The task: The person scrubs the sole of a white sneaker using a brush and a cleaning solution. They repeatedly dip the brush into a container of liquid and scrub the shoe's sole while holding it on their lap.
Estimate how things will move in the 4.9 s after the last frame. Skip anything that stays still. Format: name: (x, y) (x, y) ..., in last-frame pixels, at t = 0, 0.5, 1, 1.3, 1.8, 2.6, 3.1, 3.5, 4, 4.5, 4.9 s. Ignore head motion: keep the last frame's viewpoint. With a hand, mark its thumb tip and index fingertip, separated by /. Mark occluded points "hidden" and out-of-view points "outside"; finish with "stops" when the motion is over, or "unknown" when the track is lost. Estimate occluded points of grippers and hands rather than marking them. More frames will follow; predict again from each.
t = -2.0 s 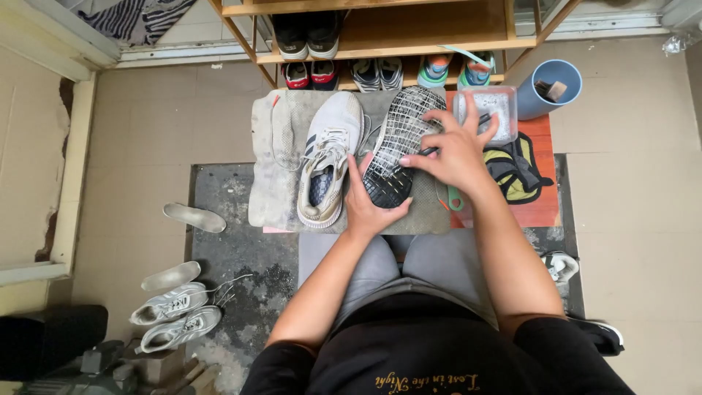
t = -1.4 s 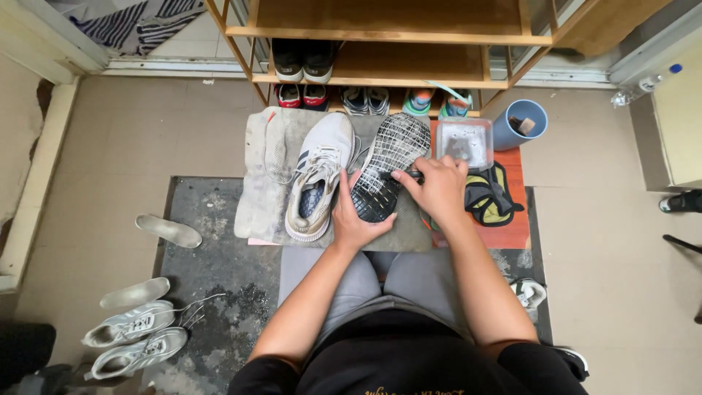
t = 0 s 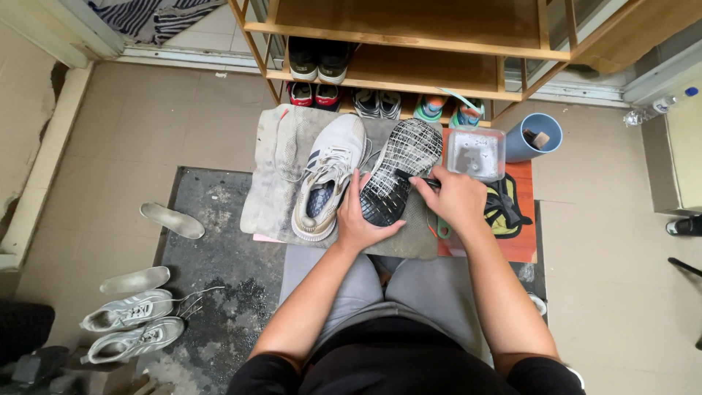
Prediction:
black scrubbing brush: (432, 182) (437, 177) (427, 174) (436, 169) (424, 174) (434, 166) (422, 174) (423, 173) (420, 178) (416, 170) (421, 171)
left hand: (403, 222)/(354, 170) (401, 220)/(353, 166) (406, 224)/(360, 170) (404, 226)/(361, 174) (404, 225)/(365, 179) stops
right hand: (419, 182)/(434, 186) (422, 177)/(437, 186) (408, 176)/(426, 176) (414, 176)/(434, 172) (395, 191)/(420, 177) (404, 177)/(431, 170) (393, 187)/(420, 177) (393, 185)/(422, 178) (393, 195)/(422, 184) (388, 183)/(419, 176) (392, 183)/(423, 177)

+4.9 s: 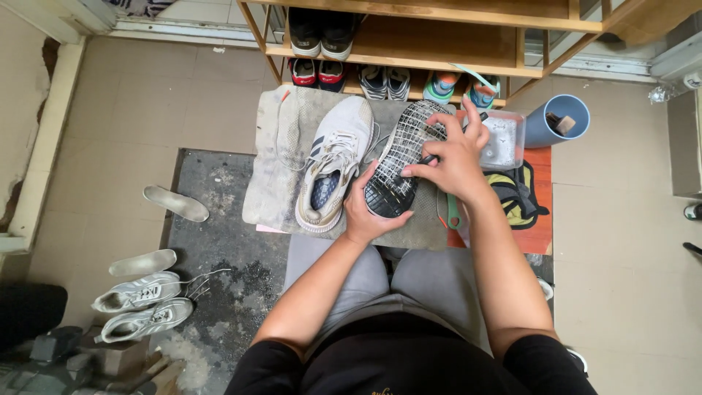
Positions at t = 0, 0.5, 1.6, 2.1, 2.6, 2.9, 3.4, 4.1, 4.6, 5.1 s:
black scrubbing brush: (431, 158) (490, 141) (458, 164) (447, 177) (448, 157) (435, 156) (441, 147) (444, 149) (436, 165) (450, 151)
right hand: (400, 172)/(434, 164) (475, 141)/(491, 153) (455, 166)/(452, 157) (439, 178)/(443, 180) (425, 165)/(438, 160) (411, 177)/(428, 164) (418, 162)/(434, 151) (422, 165)/(438, 152) (417, 186)/(432, 170) (426, 168)/(446, 157)

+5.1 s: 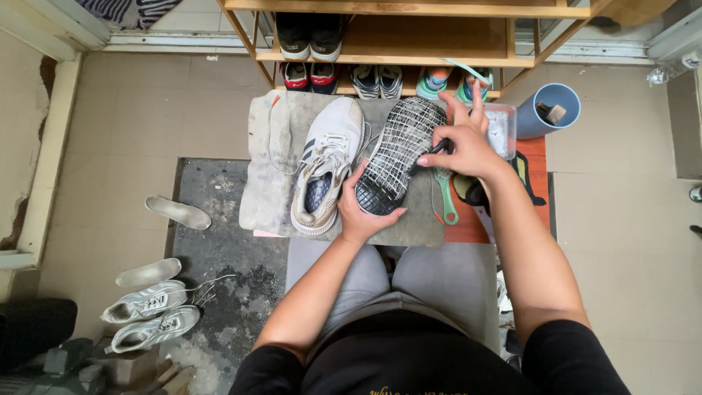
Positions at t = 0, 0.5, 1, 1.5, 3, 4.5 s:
black scrubbing brush: (441, 146) (429, 163) (438, 157) (422, 167) (418, 179) (427, 173)
right hand: (418, 164)/(438, 152) (406, 190)/(427, 167) (413, 183)/(435, 162) (399, 194)/(420, 171) (394, 203)/(419, 179) (402, 197)/(426, 177)

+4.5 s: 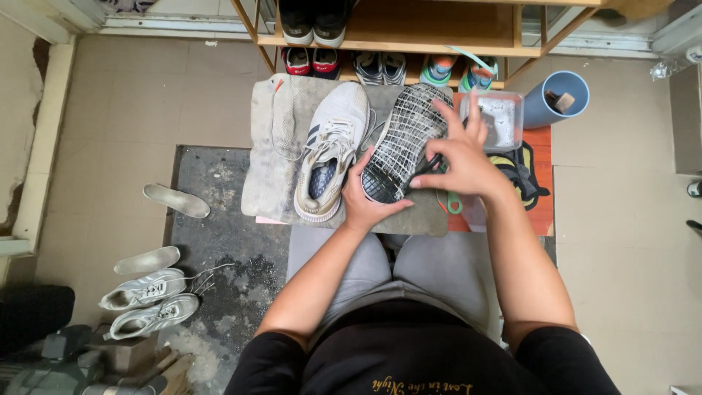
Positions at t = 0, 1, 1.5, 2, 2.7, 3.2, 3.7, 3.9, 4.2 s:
black scrubbing brush: (433, 162) (418, 155) (413, 147) (420, 147) (451, 152) (424, 186) (411, 190) (420, 198) (407, 184)
right hand: (408, 186)/(431, 166) (397, 179)/(422, 167) (386, 167)/(420, 154) (393, 167)/(427, 155) (443, 163)/(455, 159) (432, 200)/(424, 184) (433, 209)/(415, 191) (447, 216)/(428, 203) (424, 197)/(408, 180)

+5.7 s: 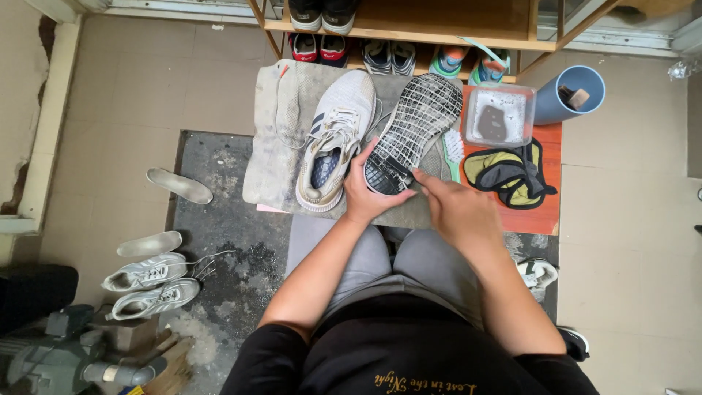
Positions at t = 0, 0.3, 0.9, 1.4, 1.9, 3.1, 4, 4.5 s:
black scrubbing brush: (414, 178) (427, 186) (416, 154) (440, 154) (428, 153) (418, 142) (431, 128) (420, 145)
left hand: (415, 194)/(370, 144) (415, 194)/(369, 144) (416, 196)/(370, 146) (415, 197)/(370, 145) (414, 197)/(369, 140) (415, 194)/(378, 137) (416, 196)/(380, 138) (418, 196)/(384, 142)
right hand: (427, 190)/(417, 183) (441, 198)/(429, 190) (424, 167)/(414, 149) (447, 164)/(450, 162) (433, 160)/(447, 168) (403, 150)/(424, 142) (405, 140)/(444, 136) (393, 159)/(431, 151)

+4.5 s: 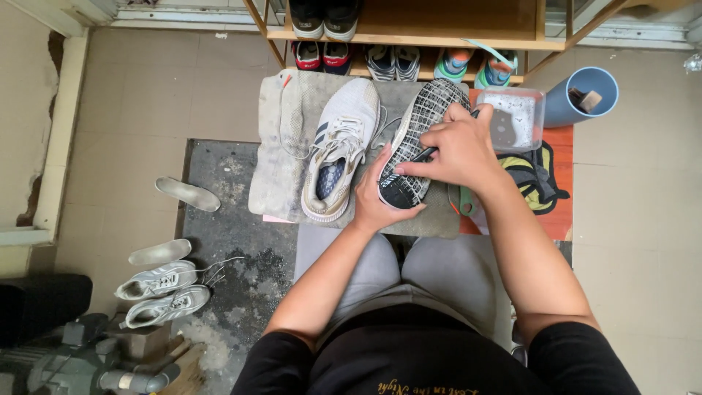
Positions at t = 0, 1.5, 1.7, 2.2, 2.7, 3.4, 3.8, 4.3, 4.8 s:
black scrubbing brush: (426, 154) (448, 151) (430, 172) (452, 161) (435, 185) (488, 158) (506, 152) (531, 140) (526, 144)
right hand: (399, 169)/(438, 159) (420, 163)/(458, 161) (400, 182)/(439, 178) (425, 168)/(464, 170) (407, 187)/(445, 190) (477, 177)/(480, 177) (487, 171)/(488, 173) (526, 168)/(537, 156) (536, 159)/(534, 149)

